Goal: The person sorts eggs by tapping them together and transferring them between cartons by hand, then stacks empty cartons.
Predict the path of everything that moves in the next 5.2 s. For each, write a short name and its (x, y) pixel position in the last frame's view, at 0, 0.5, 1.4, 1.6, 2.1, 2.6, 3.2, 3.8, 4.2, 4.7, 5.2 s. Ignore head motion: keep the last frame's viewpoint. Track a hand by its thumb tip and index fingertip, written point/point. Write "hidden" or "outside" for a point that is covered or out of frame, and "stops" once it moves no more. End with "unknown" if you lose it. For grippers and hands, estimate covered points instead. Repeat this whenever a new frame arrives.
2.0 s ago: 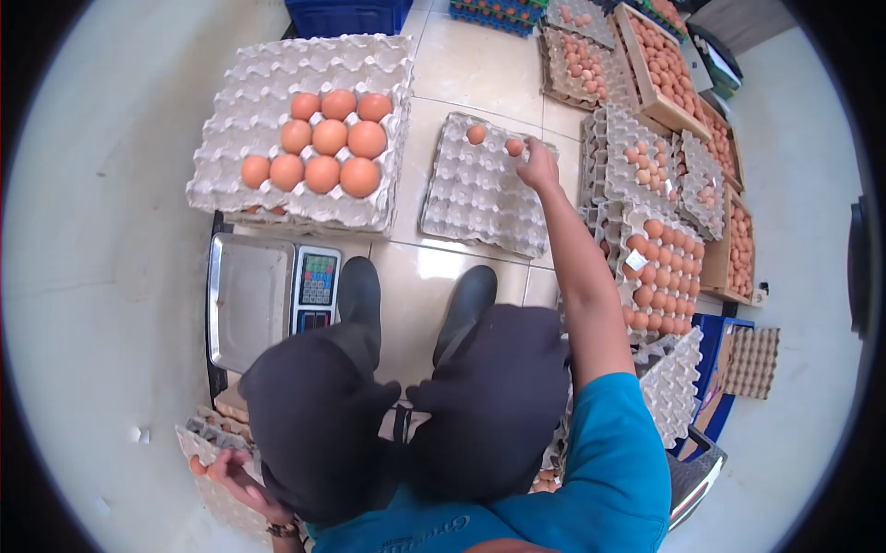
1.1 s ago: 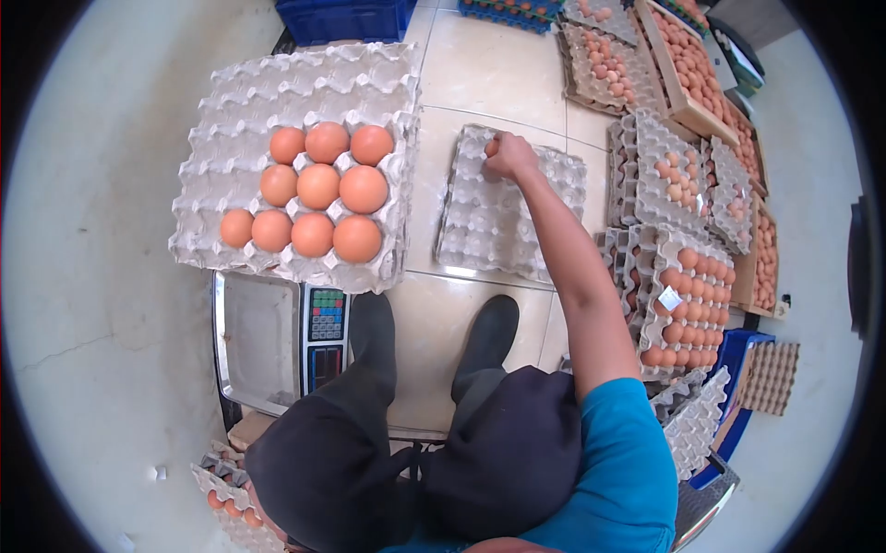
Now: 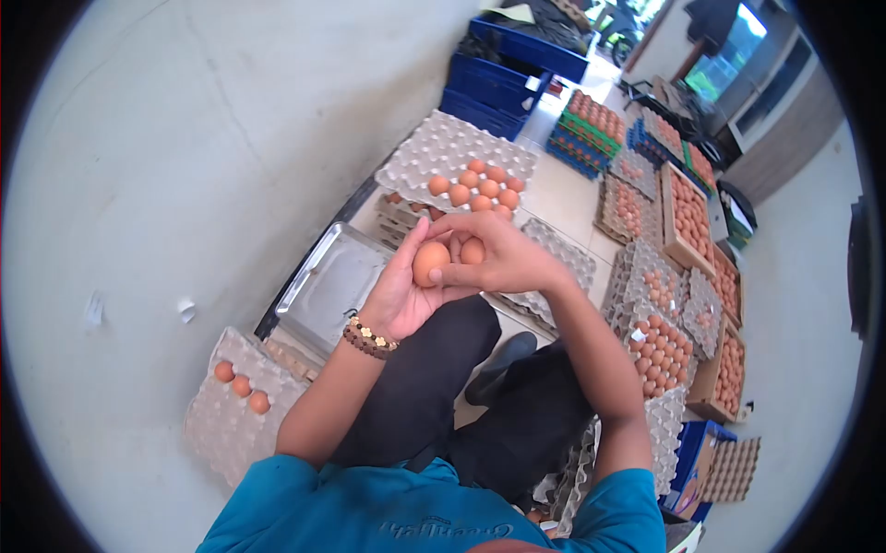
brown egg: (472, 252) (413, 279) (331, 322) (289, 365) (243, 407) (212, 403) (214, 390) (215, 387) (215, 387) (215, 387) hidden
brown egg: (431, 263) (383, 289) (306, 345) (268, 386) (234, 430) (208, 424) (202, 406) (210, 402) (231, 402) (239, 398) (250, 396)
left hand: (421, 217)/(469, 227) (354, 262)/(406, 247) (295, 324)/(326, 293) (276, 376)/(282, 341) (246, 417)/(231, 394) (220, 407)/(203, 394) (214, 393)/(204, 390) (217, 399)/(204, 385) (235, 403)/(223, 393) (232, 398)/(223, 388) (230, 379)/(223, 367)
right hand: (438, 275)/(431, 242) (409, 292)/(391, 249) (468, 221)/(445, 206) (453, 242)/(441, 222) (442, 254)/(436, 234) (450, 256)/(444, 238) (456, 253)/(450, 239) (464, 245)/(459, 231) (656, 199)/(643, 189) (564, 314)/(564, 324) (578, 296)/(574, 315)

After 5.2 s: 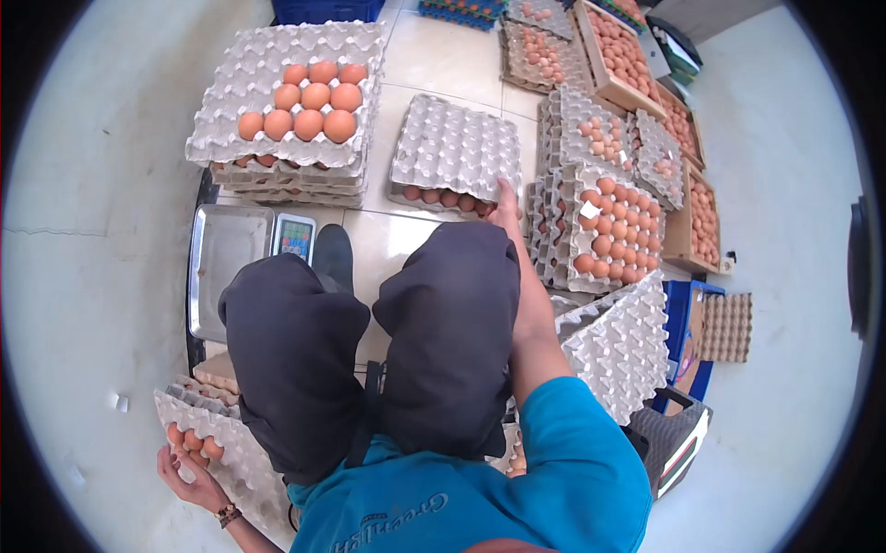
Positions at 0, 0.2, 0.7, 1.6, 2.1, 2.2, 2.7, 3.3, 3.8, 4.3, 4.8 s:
grey cardboard egg tray: (457, 149) (481, 125) (712, 280) (631, 354) stops
brown egg: (485, 209) (485, 209) (485, 209) (485, 209) (483, 205) (484, 204) (479, 200) (467, 190) (465, 71) (422, 95) (440, 88)
brown egg: (467, 203) (467, 203) (467, 203) (467, 203) (467, 203) (467, 203) (466, 203) (451, 166) (371, 76) (249, 63) (261, 81)
left hand: (175, 455)/(165, 447) (156, 441)/(144, 431) (157, 386)/(121, 367) (421, 171)/(447, 102) (383, 138)/(402, 97) (384, 137)/(404, 98) (386, 146)/(403, 109) (432, 180)/(454, 134) (335, 31)/(397, 48) (268, 59)/(258, 50) (278, 77)/(268, 64)
right hand: (498, 175)/(502, 196) (531, 146)/(538, 168) (713, 382)/(709, 366) (513, 298)/(499, 293) (477, 207)/(490, 205) (478, 206)/(490, 205) (463, 202)/(477, 206) (467, 160)/(449, 166) (487, 67)/(444, 33) (412, 112)/(407, 74) (423, 107)/(439, 65)

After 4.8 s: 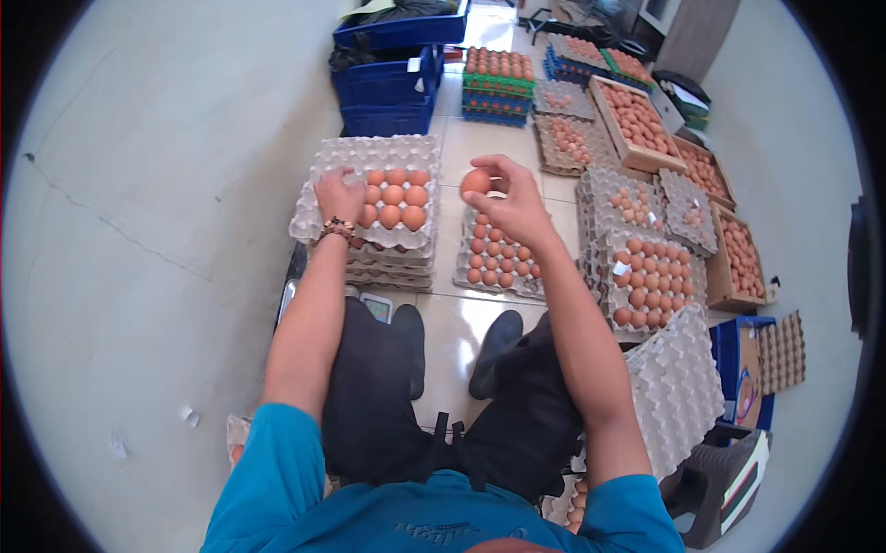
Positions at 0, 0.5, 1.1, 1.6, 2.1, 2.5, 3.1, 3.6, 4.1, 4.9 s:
brown egg: (476, 184) (447, 206) (427, 192) (420, 190) (409, 187) (337, 264) (262, 357) (228, 407) (223, 444) hidden
brown egg: (505, 279) (505, 279) (504, 278) (496, 218) (446, 177) (327, 166) (355, 177) stops
left hand: (365, 179)/(356, 169) (457, 180)/(470, 190) (436, 173)/(445, 180) (457, 211)/(463, 208) (455, 194)/(451, 164) (336, 167)/(334, 163) (322, 172)/(330, 181) (225, 398)/(232, 388) (235, 442)/(219, 433) (269, 333)/(253, 308)
right hand: (467, 197)/(474, 169) (476, 178)/(477, 172) (500, 275)/(515, 276) (502, 215)/(495, 213) (460, 168)/(466, 181) (520, 151)/(507, 170) (507, 149)/(497, 165) (526, 205)/(533, 222) (533, 181)/(533, 199) (530, 200)/(527, 200)

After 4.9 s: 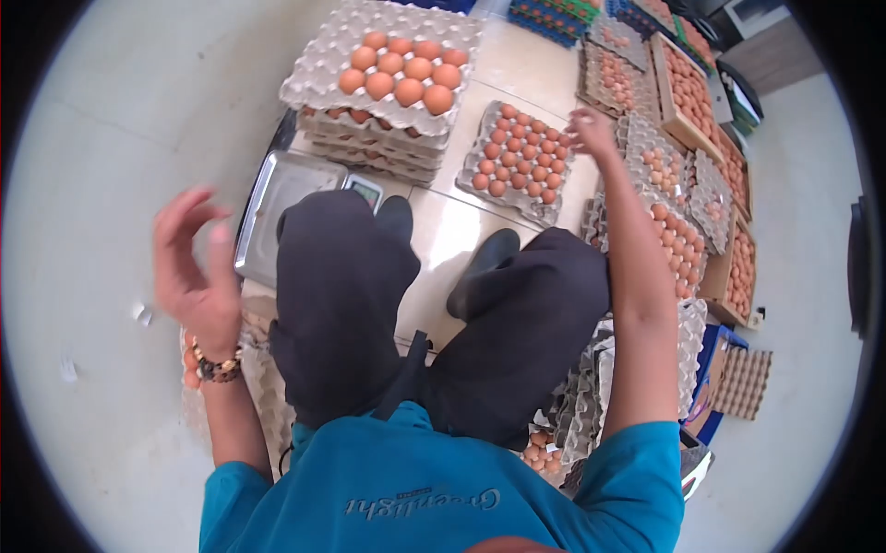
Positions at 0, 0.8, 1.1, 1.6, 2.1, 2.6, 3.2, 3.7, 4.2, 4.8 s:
brown egg: (497, 188) (511, 187) (541, 208) (549, 196) (562, 163) (592, 80) (559, 69) (502, 45) (404, 21) (411, 30)
brown egg: (554, 180) (554, 180) (554, 180) (554, 178) (527, 96) (419, 15) hidden hidden (437, 34) (437, 34)
left hand: (221, 228)/(201, 192) (516, 94)/(526, 76) (520, 104)/(527, 86) (513, 104)/(518, 88) (532, 118)/(531, 75) (437, 24)/(428, 11) (520, 30)/(524, 14) (503, 54)/(507, 31) (415, 27)/(406, 12) (494, 159)/(510, 144)
right hand: (575, 123)/(570, 121) (518, 186)/(508, 189) (547, 186)/(542, 191) (553, 174)/(558, 185) (541, 94)/(531, 103) (600, 32)/(569, 41) (590, 48)/(558, 45) (578, 41)/(516, 43) (636, 92)/(610, 92) (558, 170)/(565, 170)

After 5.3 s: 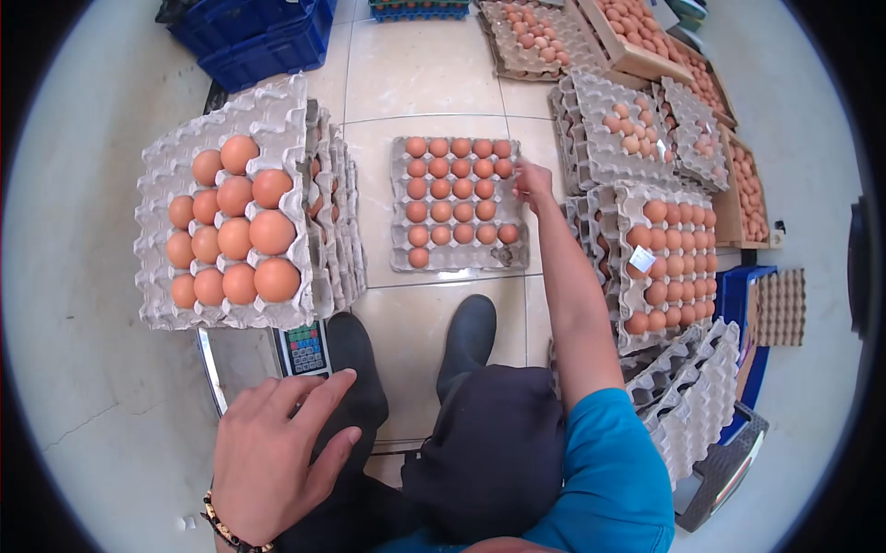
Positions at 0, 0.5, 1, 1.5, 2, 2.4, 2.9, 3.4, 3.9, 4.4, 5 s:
brown egg: (523, 191) (494, 208) (385, 274) (299, 306) (381, 266) (355, 244) (254, 202) (258, 136) (272, 146) stops
brown egg: (504, 167) (500, 159) (311, 306) (227, 314) (145, 181) (162, 179) (183, 177) stops
left hand: (349, 437)/(346, 383) (365, 433)/(362, 377) (346, 352)/(300, 253) (141, 316)/(215, 269) (143, 182)/(142, 172) (179, 194)/(181, 166) (258, 244)/(237, 173) (272, 152)/(252, 123) (195, 219)/(193, 198) (176, 345)/(172, 329) (178, 360)/(173, 345)
right hand: (517, 161)/(517, 169) (512, 151)/(507, 160) (309, 277)/(338, 286) (280, 277)/(233, 278) (367, 264)/(338, 225) (319, 251)/(315, 209) (325, 167)/(317, 172) (612, 122)/(580, 117) (510, 179)/(512, 163) (508, 133)/(505, 132) (462, 146)/(465, 138)

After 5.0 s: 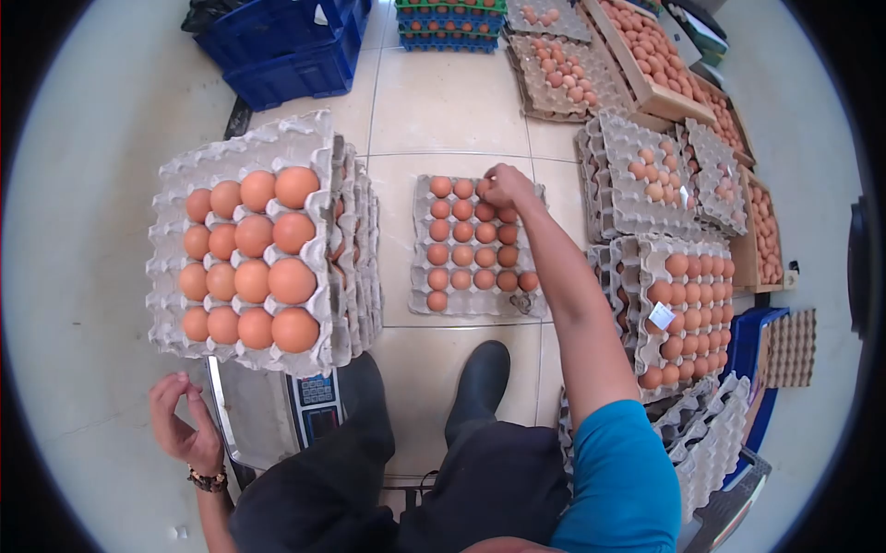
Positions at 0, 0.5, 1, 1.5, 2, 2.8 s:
brown egg: (532, 216) (537, 292) (354, 493) (475, 327) (529, 314) (244, 301)
brown egg: (485, 187) (459, 255) (181, 403) (149, 256) (254, 135) (165, 245)
left hand: (187, 392)/(183, 379) (409, 398)/(454, 320) (79, 395)/(147, 321) (124, 263)/(161, 237) (264, 142)/(245, 116) (274, 315)/(249, 235)
right hand: (488, 189)/(490, 180) (492, 259)/(453, 244) (847, 195)/(220, 316) (540, 207)/(430, 215) (618, 172)/(492, 171) (397, 221)/(311, 234)

